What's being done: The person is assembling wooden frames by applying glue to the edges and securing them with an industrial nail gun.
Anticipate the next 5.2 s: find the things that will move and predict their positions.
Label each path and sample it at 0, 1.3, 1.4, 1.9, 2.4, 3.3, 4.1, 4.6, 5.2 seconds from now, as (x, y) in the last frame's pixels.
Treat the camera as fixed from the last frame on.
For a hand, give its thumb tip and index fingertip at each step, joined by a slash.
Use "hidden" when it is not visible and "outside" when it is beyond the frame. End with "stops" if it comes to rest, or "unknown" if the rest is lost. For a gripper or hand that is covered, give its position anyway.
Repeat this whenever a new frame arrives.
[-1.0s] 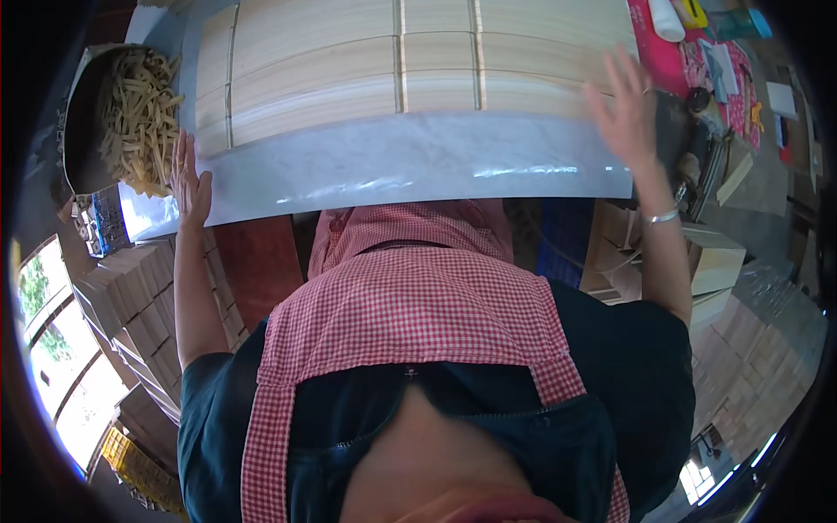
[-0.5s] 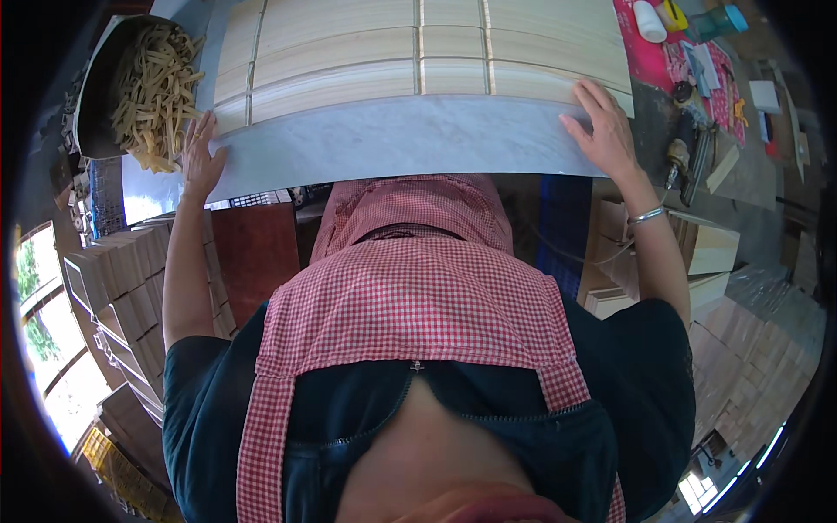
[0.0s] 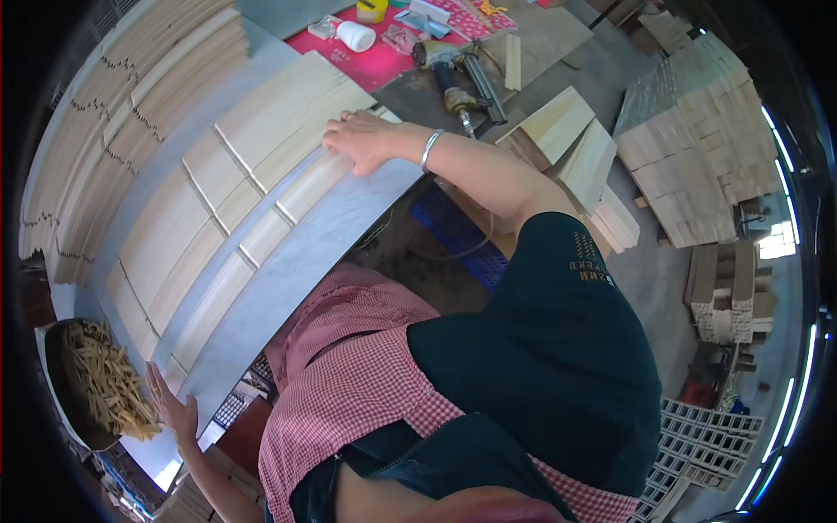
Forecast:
grooved wooden strip that folds into a frame: (255, 248) (186, 216) (180, 218) (198, 245) (234, 273) (248, 276) (246, 272) (245, 273) (248, 285)
left hand: (184, 399)/(153, 365) (210, 363)/(195, 330) (204, 353)/(189, 319) (185, 339)/(170, 315) (207, 321)/(193, 301) (230, 318)/(217, 299) (238, 360)/(187, 309) (238, 364)/(184, 314) (239, 351)/(195, 314)
right hand: (356, 156)/(338, 147) (269, 170)/(262, 172) (247, 175)/(242, 176) (266, 250)/(255, 247) (268, 298)/(265, 285) (262, 293)/(263, 283) (325, 227)/(296, 163) (316, 231)/(275, 174) (331, 222)/(287, 174)

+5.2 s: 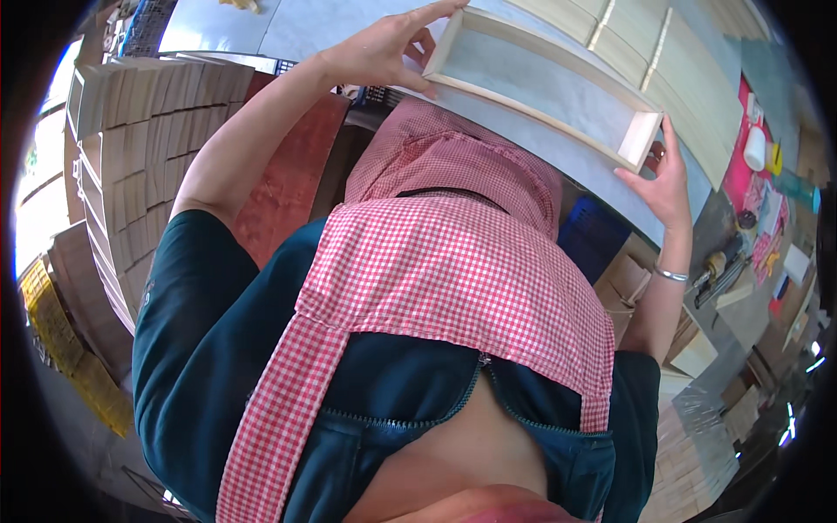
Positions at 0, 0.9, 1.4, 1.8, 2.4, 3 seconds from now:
left hand: (443, 82)/(468, 11) (450, 75)/outside outside outside (524, 113)/(515, 106) (420, 2)/outside
right hand: (619, 172)/(655, 114) (625, 178)/(666, 128) (624, 177)/(663, 128) (646, 186)/(682, 146) (560, 194)/(567, 190) (685, 183)/(710, 206)

